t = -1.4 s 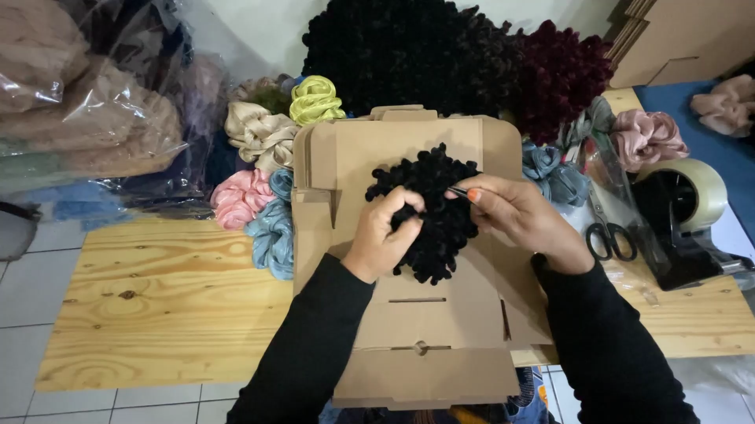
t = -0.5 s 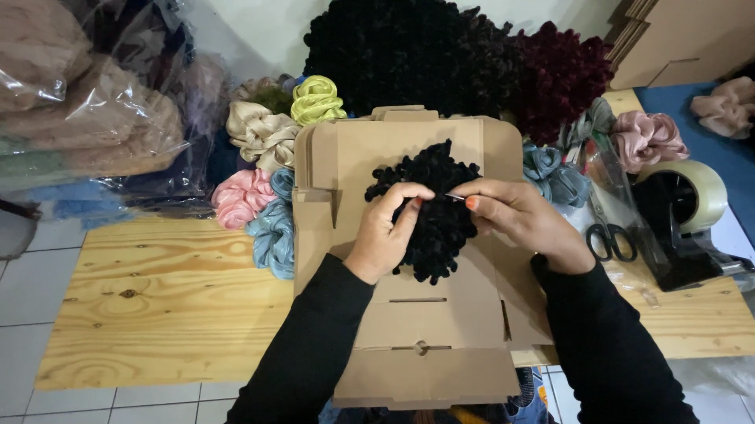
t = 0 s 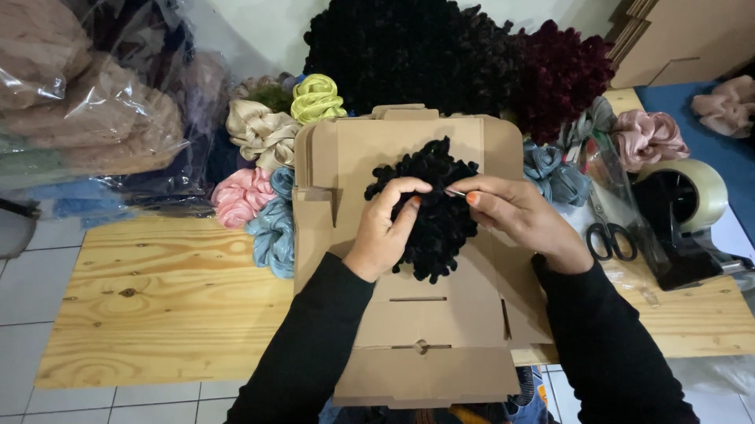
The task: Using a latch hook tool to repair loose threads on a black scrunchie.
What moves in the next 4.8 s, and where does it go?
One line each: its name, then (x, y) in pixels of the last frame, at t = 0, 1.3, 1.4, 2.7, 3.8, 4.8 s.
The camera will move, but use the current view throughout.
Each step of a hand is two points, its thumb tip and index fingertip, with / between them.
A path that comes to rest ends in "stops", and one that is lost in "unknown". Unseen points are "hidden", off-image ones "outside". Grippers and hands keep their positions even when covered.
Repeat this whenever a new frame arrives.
small metal latch hook tool: (459, 194) (460, 199) (472, 197) (453, 211) (463, 201) (452, 207)
left hand: (416, 197)/(429, 186) (419, 204)/(407, 188) (421, 203)/(419, 180) (418, 204)/(404, 198) (431, 214)/(414, 209) (402, 183)/(386, 161)
right hand: (472, 198)/(446, 192) (479, 202)/(457, 198) (488, 200)/(461, 192) (472, 209)/(444, 200) (480, 203)/(454, 193) (465, 205)/(439, 188)

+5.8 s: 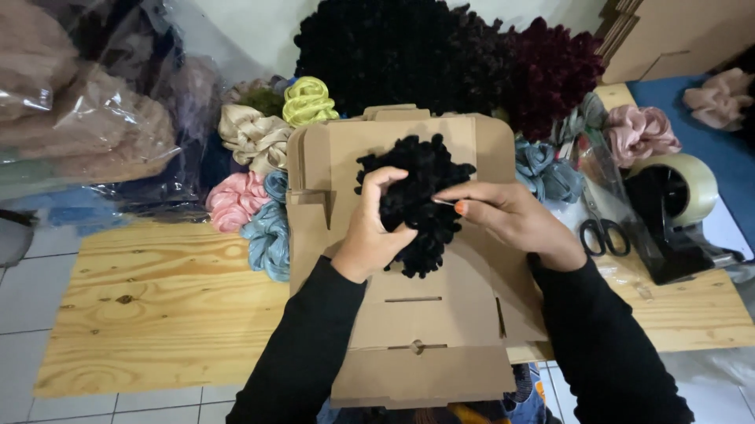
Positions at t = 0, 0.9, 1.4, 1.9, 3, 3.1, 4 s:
small metal latch hook tool: (446, 203) (460, 190) (451, 206) (459, 198) (451, 197) stops
left hand: (409, 221)/(400, 170) (411, 227)/(426, 215) (411, 231)/(427, 224) (412, 232)/(427, 224) (416, 223)/(428, 217) (416, 224)/(427, 218) (418, 227)/(428, 223)
right hand: (461, 205)/(433, 195) (482, 194)/(451, 185) (462, 207)/(433, 198) (476, 199)/(446, 199) (470, 200)/(445, 186) (469, 195)/(443, 194) (471, 192)/(446, 192)

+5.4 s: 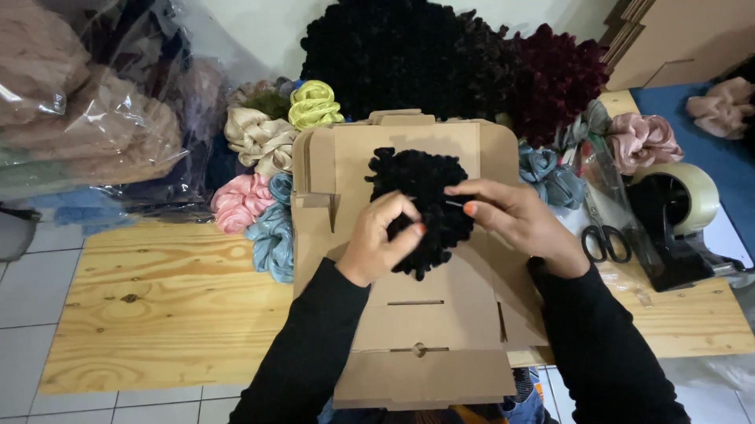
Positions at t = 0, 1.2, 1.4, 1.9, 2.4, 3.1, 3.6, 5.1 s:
small metal latch hook tool: (455, 204) (459, 215) (469, 212) (465, 204) (461, 210) (458, 216) (464, 220) (464, 204)
left hand: (421, 227)/(418, 222) (426, 229)/(432, 195) (425, 234)/(439, 210) (425, 235)/(440, 213) (426, 237)/(427, 186) (435, 232)/(426, 223) (432, 230)/(427, 221) (431, 226)/(406, 195)
right hand: (468, 202)/(447, 189) (477, 214)/(451, 200) (488, 212)/(461, 204) (477, 205)/(457, 199) (475, 209)/(451, 192) (474, 217)/(450, 210) (472, 215)/(451, 214) (481, 209)/(457, 198)

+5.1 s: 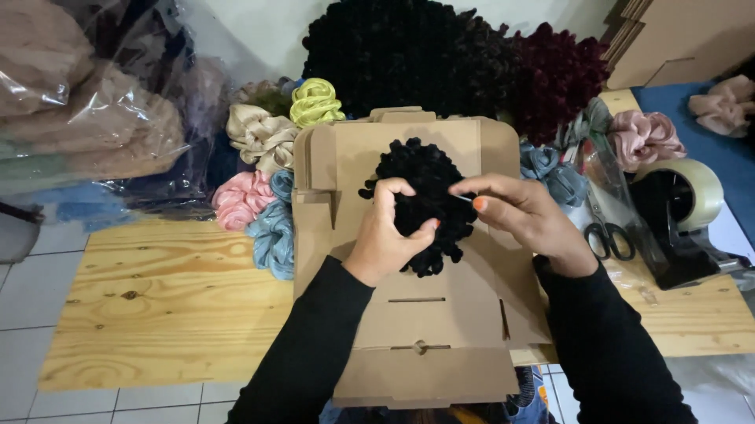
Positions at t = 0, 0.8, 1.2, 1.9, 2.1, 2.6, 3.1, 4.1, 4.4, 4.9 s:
black fluffy scrunchie: (422, 206) (425, 210) (426, 211) (422, 215) (422, 215) (424, 213) (424, 219) stops
small metal latch hook tool: (465, 198) (459, 204) (473, 198) (455, 218) (451, 214) (463, 204) (445, 227) (465, 207) (454, 207) (465, 200)
left hand: (433, 222)/(407, 191) (436, 224)/(438, 190) (430, 231)/(435, 215) (430, 214)/(411, 217) (434, 221)/(417, 209) (428, 221)/(413, 204) (422, 209)/(409, 209) (426, 221)/(410, 209) (425, 225)/(411, 198) (428, 229)/(416, 195)
right hand: (482, 202)/(458, 192) (473, 202)/(446, 200) (485, 201)/(459, 178) (466, 215)/(440, 207) (465, 213)/(444, 201) (474, 206)/(453, 206) (455, 224)/(431, 205) (478, 210)/(452, 205) (469, 210)/(446, 198) (482, 203)/(455, 198)

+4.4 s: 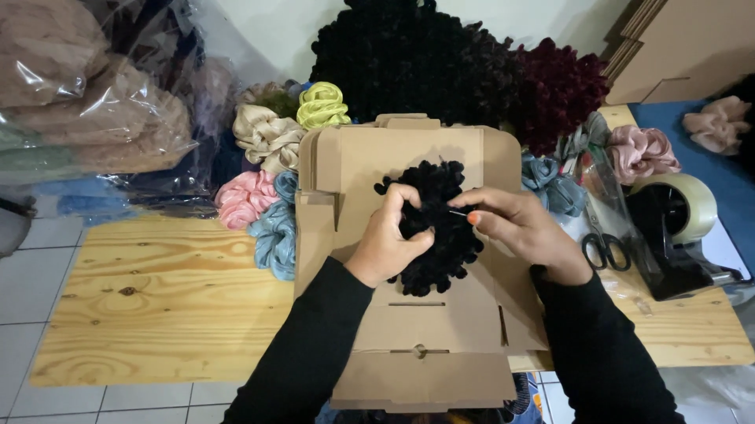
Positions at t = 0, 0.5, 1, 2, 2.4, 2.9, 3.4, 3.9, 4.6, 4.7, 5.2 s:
small metal latch hook tool: (459, 213) (469, 206) (459, 218) (464, 212) (463, 217) (466, 209) (466, 210) (461, 214) (471, 210) (476, 210) (469, 210)
left hand: (428, 230)/(415, 203) (431, 234)/(420, 200) (427, 236)/(420, 192) (423, 227)/(418, 196) (422, 224)/(424, 183) (426, 232)/(438, 217) (426, 217)/(414, 221) (429, 223)/(420, 174) (433, 237)/(441, 220) (433, 236)/(441, 221) (440, 243)/(449, 230)
right hand: (473, 216)/(451, 204) (486, 209)/(459, 204) (471, 217)/(449, 211) (477, 215)/(451, 211) (479, 221)/(456, 218) (480, 213)/(458, 204) (480, 214)/(457, 206) (468, 211)/(444, 207) (483, 214)/(465, 213) (486, 211)/(465, 209) (483, 214)/(462, 201)

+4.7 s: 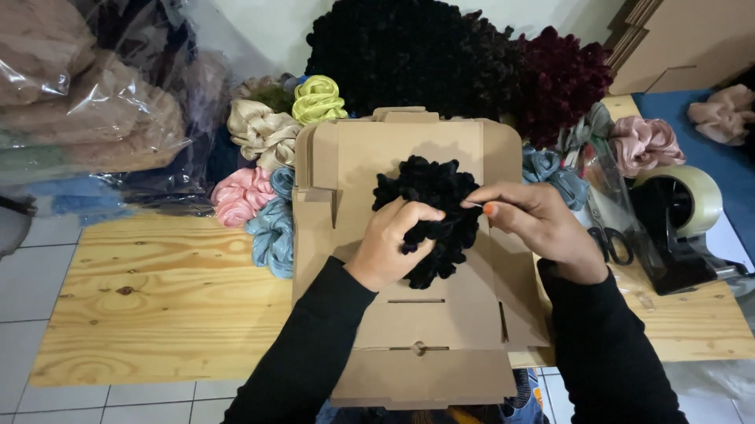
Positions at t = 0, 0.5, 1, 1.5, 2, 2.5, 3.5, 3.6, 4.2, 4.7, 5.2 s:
small metal latch hook tool: (475, 205) (469, 205) (465, 208) (461, 203) (471, 197) (459, 213) (456, 219) (455, 223) (479, 212) (467, 211) (472, 203)
left hand: (432, 231)/(441, 216) (439, 239)/(448, 225) (441, 233)/(448, 228) (438, 232)/(447, 229) (441, 236)/(445, 224) (440, 222)/(417, 222) (428, 220)/(434, 197) (429, 222)/(429, 216) (440, 229)/(410, 219) (431, 218)/(412, 221) (429, 214)/(415, 220)
right hand: (487, 206)/(464, 204) (483, 209)/(462, 196) (478, 211)/(456, 200) (475, 208)/(456, 203) (483, 203)/(461, 199) (472, 215)/(447, 212) (467, 216)/(443, 196) (468, 220)/(441, 202) (496, 210)/(466, 204) (480, 210)/(455, 206) (482, 205)/(465, 205)

